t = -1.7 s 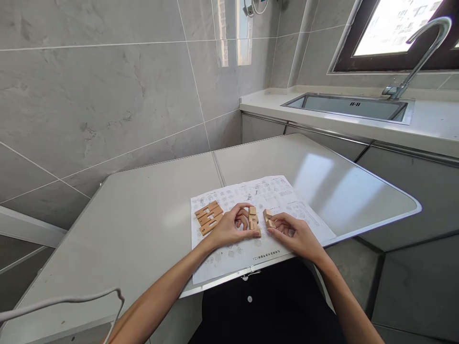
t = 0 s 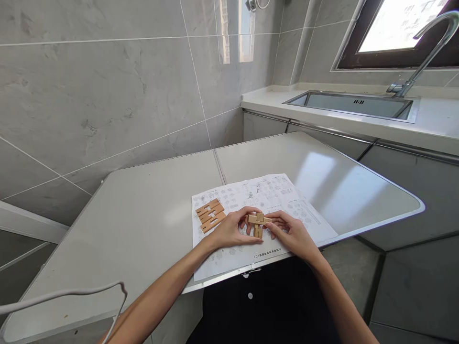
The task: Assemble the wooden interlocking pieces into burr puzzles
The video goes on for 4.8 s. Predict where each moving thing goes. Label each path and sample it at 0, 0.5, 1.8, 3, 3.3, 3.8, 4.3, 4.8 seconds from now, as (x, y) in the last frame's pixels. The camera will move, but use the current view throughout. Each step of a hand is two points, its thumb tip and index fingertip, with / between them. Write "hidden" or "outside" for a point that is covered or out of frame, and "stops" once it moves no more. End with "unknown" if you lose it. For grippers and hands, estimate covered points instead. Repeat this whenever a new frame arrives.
chunky wooden burr puzzle: (257, 226) (256, 227) (258, 225) (251, 212) (251, 215) (255, 220) stops
left hand: (266, 245)/(264, 215) (265, 245)/(264, 217) (266, 243)/(262, 214) (261, 227)/(251, 201) (262, 230)/(254, 204) (264, 237)/(259, 209) stops

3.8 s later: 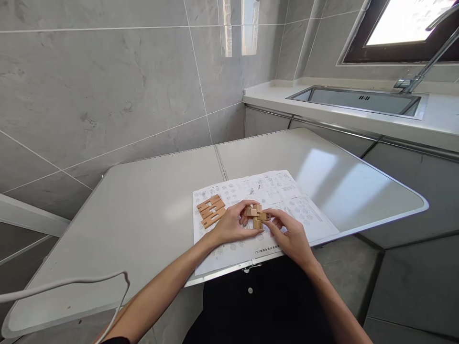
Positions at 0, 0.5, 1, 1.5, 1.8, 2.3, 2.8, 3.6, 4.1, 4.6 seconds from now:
chunky wooden burr puzzle: (256, 216) (257, 218) (258, 217) (259, 219) (263, 223) (273, 194) (288, 180) stops
flat slotted wooden piece: (209, 203) (209, 203) (209, 203) (209, 203) (209, 203) (209, 203) (210, 202) (212, 202) (235, 200) (231, 198)
flat C-notched wooden piece: (212, 210) (212, 210) (212, 210) (212, 210) (212, 210) (212, 210) (213, 210) (214, 209) (235, 209) (233, 212)
flat slotted wooden piece: (214, 219) (214, 219) (214, 219) (214, 219) (214, 219) (214, 219) (216, 218) (218, 217) (237, 218) (236, 226)
left hand: (265, 233)/(261, 205) (266, 237)/(262, 208) (266, 236)/(261, 208) (266, 239)/(265, 208) (269, 243)/(269, 212) (261, 223)/(257, 194) (229, 214)/(229, 196) (214, 222)/(211, 202) (231, 203)/(228, 198) (228, 197)/(223, 206)
right hand: (267, 221)/(262, 214) (268, 223)/(263, 216) (273, 217)/(268, 211) (269, 218)/(270, 229) (271, 219)/(280, 236) (281, 196)/(284, 210) (293, 179)/(296, 188) (288, 192)/(296, 202) (246, 218)/(245, 212) (240, 230)/(244, 223)

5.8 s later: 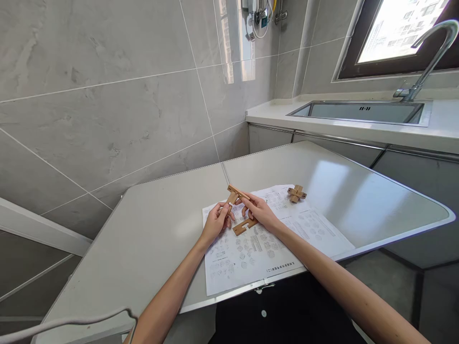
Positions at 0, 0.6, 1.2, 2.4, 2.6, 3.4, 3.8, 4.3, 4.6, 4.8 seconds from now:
flat slotted wooden piece: (231, 201) (232, 202) (232, 204) (231, 205) (231, 206) (231, 206) (231, 206) (221, 201) stops
flat slotted wooden piece: (240, 193) (239, 195) (238, 197) (235, 199) (234, 199) (230, 205) (230, 206) (220, 201) stops
left hand: (230, 204)/(232, 210) (230, 205)/(232, 211) (231, 206)/(232, 213) (231, 207)/(233, 213) (230, 207)/(233, 214) (230, 206)/(233, 213) (230, 206)/(232, 214) (220, 202)/(223, 210) stops
right hand: (242, 199)/(235, 193) (241, 201)/(235, 193) (243, 204)/(236, 193) (244, 208)/(235, 195) (243, 208)/(234, 195) (240, 213)/(228, 201) (239, 214)/(228, 202) (238, 214)/(241, 218) (233, 225)/(242, 227) (233, 223)/(243, 228)

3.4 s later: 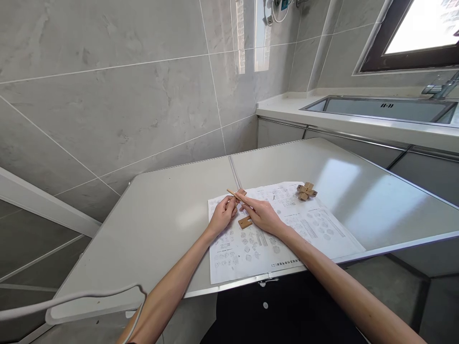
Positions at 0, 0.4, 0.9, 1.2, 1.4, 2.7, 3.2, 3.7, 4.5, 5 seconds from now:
flat slotted wooden piece: (238, 198) (238, 198) (228, 192) (228, 192) (229, 192) (228, 193) (233, 195) (233, 197) (241, 201) (241, 201)
flat C-notched wooden piece: (247, 222) (247, 222) (247, 222) (245, 224) (245, 224) (252, 201) (246, 191) (243, 192) (238, 197) (238, 196)
flat slotted wooden piece: (238, 197) (238, 197) (228, 191) (228, 191) (228, 191) (229, 189) (230, 193) (231, 193) (239, 197) (240, 197)
left hand: (237, 198)/(239, 205) (237, 198)/(238, 206) (227, 193)/(229, 202) (228, 193)/(230, 201) (228, 193)/(230, 201) (228, 194)/(234, 193) (232, 196)/(238, 197) (233, 197)/(239, 198) (242, 209)/(250, 210) (241, 208)/(246, 214)
right hand: (246, 206)/(235, 193) (245, 207)/(235, 194) (244, 206)/(247, 211) (238, 217)/(247, 220) (238, 216)/(248, 221) (252, 190)/(251, 196) (256, 190)/(259, 197) (254, 193)/(257, 197) (249, 197)/(254, 204) (249, 195)/(249, 204)

